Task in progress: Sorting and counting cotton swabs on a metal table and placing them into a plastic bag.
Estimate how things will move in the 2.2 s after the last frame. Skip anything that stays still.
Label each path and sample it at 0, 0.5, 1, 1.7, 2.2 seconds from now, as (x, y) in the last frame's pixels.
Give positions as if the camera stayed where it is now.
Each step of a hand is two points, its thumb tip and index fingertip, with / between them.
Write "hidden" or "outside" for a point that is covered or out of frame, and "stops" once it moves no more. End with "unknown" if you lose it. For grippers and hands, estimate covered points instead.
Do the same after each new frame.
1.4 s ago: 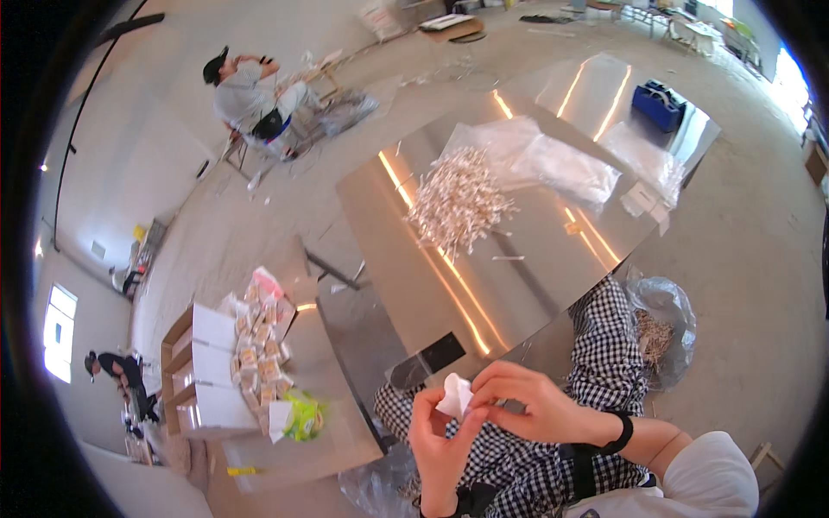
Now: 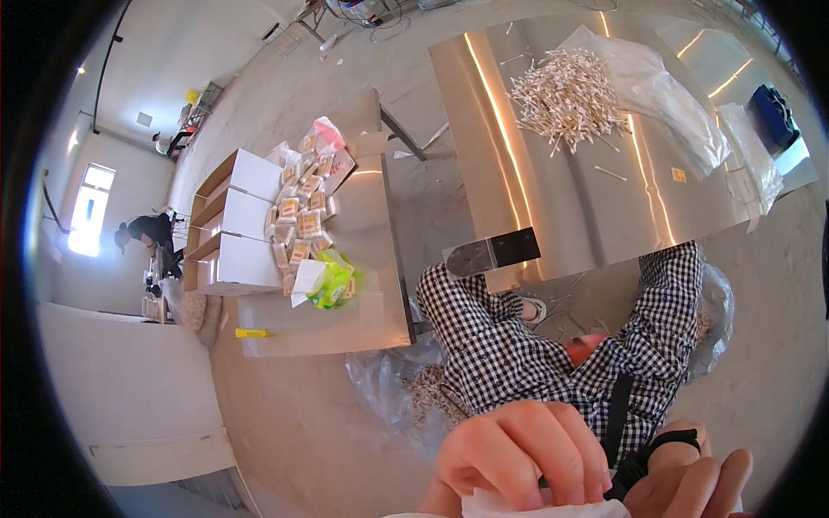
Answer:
white tissue: (531, 508) (621, 490) (565, 326) (572, 338) (637, 457)
left hand: outside/(518, 504) outside/(529, 504) (550, 340)/(524, 314) (548, 340)/(513, 291) outside

